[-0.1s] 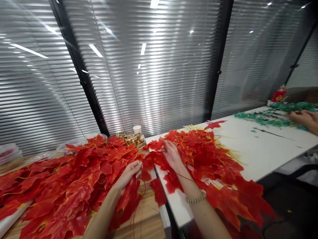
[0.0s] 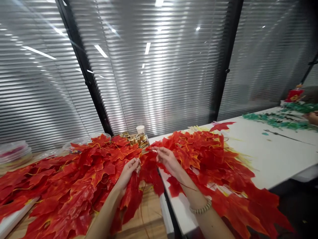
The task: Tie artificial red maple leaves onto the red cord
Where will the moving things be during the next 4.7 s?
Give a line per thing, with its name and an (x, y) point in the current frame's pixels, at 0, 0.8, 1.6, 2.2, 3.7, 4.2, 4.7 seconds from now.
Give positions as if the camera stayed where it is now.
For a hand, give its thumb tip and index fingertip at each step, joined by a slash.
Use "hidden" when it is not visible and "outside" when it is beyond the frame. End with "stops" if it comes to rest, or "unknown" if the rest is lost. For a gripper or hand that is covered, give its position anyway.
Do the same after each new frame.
thin red cord: (141, 193) (176, 181) (183, 182) (184, 179) (188, 196) (188, 189) (188, 186)
red maple leaf sprig with yellow stem: (137, 186) (146, 190) (138, 194) (129, 184) outside (122, 206) (123, 167)
left hand: (140, 160)/(139, 166) (152, 177)/(155, 175) (142, 164)/(148, 164) (131, 156)/(131, 150) (137, 201)/(134, 228) unknown
right hand: (158, 153)/(156, 152) (159, 149)/(159, 149) (170, 146)/(171, 145) (176, 145)/(177, 144) (173, 146)/(175, 145) (172, 146)/(173, 145) (170, 147)/(170, 146)

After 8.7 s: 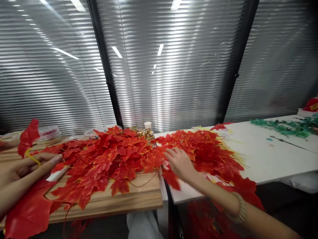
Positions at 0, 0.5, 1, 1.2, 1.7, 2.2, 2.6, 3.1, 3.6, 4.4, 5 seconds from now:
thin red cord: (142, 185) (133, 185) (135, 152) (139, 148) (140, 154) stops
red maple leaf sprig with yellow stem: hidden hidden (108, 158) (125, 156) (132, 158) (136, 160) (136, 159) (136, 159) stops
right hand: (169, 159)/(164, 156) (133, 171)/(129, 176) (135, 149)/(135, 149) (139, 146)/(138, 147) (141, 149)/(141, 152) stops

